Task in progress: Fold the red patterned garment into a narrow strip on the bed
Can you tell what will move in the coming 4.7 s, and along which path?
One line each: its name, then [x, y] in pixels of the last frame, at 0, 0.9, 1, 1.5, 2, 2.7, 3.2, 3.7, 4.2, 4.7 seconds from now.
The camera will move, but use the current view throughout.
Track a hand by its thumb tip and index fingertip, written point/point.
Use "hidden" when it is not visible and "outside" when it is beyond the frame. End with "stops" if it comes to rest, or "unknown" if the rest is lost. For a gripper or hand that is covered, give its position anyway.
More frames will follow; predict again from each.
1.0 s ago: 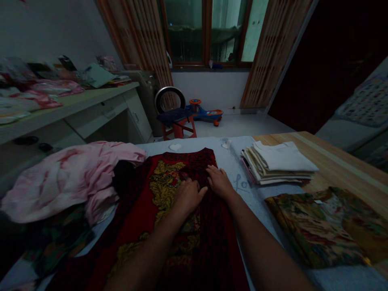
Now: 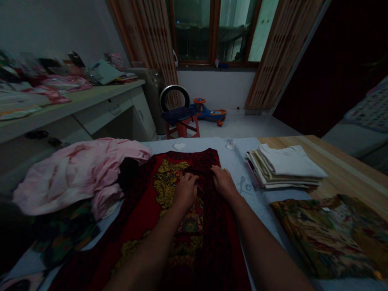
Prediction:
left hand: [195, 186]/[200, 179] [200, 183]/[204, 182] [199, 184]/[203, 183] [195, 183]/[201, 182] [185, 179]/[190, 169] [186, 170]/[190, 168] [186, 171]/[189, 168] [191, 168]/[188, 169] [186, 173]/[192, 170] [190, 171]/[192, 167]
right hand: [215, 177]/[209, 170] [214, 168]/[208, 167] [214, 163]/[208, 161] [209, 164]/[204, 159] [208, 164]/[205, 158] [208, 163]/[205, 157] [208, 164]/[204, 158] [210, 161]/[206, 156] [205, 165]/[203, 158] [200, 167]/[202, 158]

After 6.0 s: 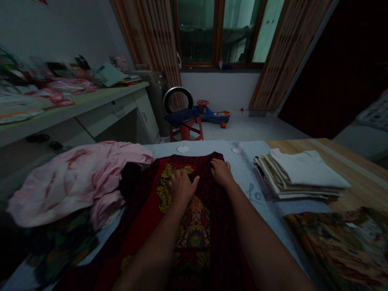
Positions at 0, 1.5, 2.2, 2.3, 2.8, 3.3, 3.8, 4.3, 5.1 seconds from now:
left hand: [196, 177]/[188, 174] [215, 179]/[219, 178] [210, 186]/[215, 185] [212, 186]/[216, 184] [215, 185]/[218, 184] [210, 188]/[215, 185] [218, 193]/[217, 182] [210, 184]/[200, 165] [195, 177]/[201, 176]
right hand: [213, 169]/[209, 163] [214, 162]/[214, 167] [218, 165]/[218, 166] [218, 164]/[217, 167] [216, 166]/[218, 166] [218, 174]/[217, 165] [221, 174]/[221, 166] [208, 166]/[207, 160] [210, 169]/[207, 165]

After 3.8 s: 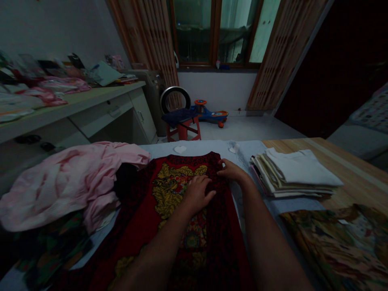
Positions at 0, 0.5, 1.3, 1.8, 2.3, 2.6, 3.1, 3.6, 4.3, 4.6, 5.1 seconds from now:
left hand: [215, 193]/[214, 182] [206, 184]/[196, 165] [192, 177]/[197, 176] [181, 174]/[186, 174] [191, 183]/[190, 185] [191, 175]/[185, 174] [186, 176]/[187, 173] [188, 174]/[191, 173] [186, 175]/[193, 172] [187, 175]/[190, 171] [212, 192]/[211, 180]
right hand: [217, 174]/[217, 166] [205, 166]/[203, 160] [207, 169]/[204, 165] [207, 171]/[202, 166] [207, 170]/[205, 162] [205, 170]/[205, 161] [202, 172]/[202, 163] [202, 172]/[202, 165] [214, 196]/[211, 196] [210, 200]/[211, 193] [222, 192]/[216, 183]

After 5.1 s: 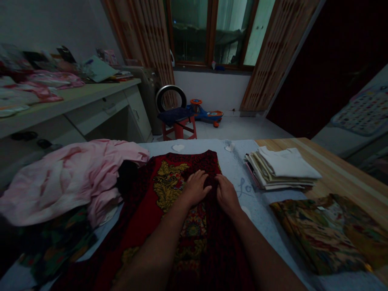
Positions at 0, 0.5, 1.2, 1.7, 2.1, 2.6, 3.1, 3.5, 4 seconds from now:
left hand: [210, 187]/[209, 176] [210, 191]/[208, 175] [210, 190]/[208, 175] [193, 171]/[189, 164] [188, 174]/[186, 171] [186, 177]/[192, 167] [184, 176]/[191, 168] stops
right hand: [220, 187]/[214, 179] [220, 173]/[214, 170] [205, 162]/[210, 154] [207, 184]/[207, 181] [206, 200]/[206, 196] [209, 199]/[205, 196] [208, 197]/[208, 197] stops

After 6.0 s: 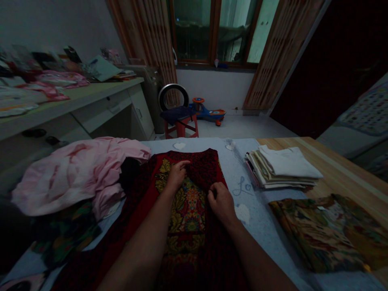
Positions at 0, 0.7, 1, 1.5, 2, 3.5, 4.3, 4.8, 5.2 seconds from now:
left hand: [185, 171]/[191, 163] [205, 157]/[209, 157] [212, 156]/[213, 156] [207, 159]/[211, 158] [203, 160]/[206, 158] [213, 199]/[206, 197] [210, 202]/[212, 200] [215, 196]/[220, 192] [216, 197]/[220, 192]
right hand: [212, 192]/[210, 192] [217, 192]/[212, 187] [219, 190]/[216, 185] [218, 188]/[219, 182] [218, 189]/[218, 183] [218, 187]/[220, 184] [220, 190]/[219, 185] [219, 170]/[217, 168] [214, 164]/[216, 159]

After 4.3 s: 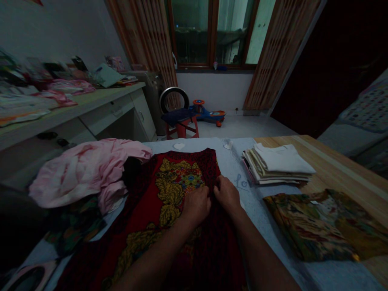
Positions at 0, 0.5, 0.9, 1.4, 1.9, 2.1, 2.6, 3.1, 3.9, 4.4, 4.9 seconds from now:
red patterned garment: [177, 214] [177, 212] [177, 209] [178, 209] [178, 207] stops
left hand: [207, 198]/[209, 196] [211, 192]/[216, 189] [212, 193]/[216, 188] [210, 189]/[214, 189] [206, 166]/[205, 161] [208, 167]/[204, 159] [200, 161]/[198, 155] [199, 161]/[199, 156] [197, 159]/[199, 156] [202, 159]/[205, 156] [207, 166]/[206, 158]
right hand: [217, 187]/[216, 182] [216, 167]/[214, 166] [212, 162]/[213, 158] [213, 161]/[213, 160] [214, 160]/[214, 157] [215, 160]/[215, 156] [213, 157]/[209, 155] [206, 164]/[205, 157] [202, 167]/[201, 158] [212, 161]/[208, 155] [211, 163]/[209, 155]

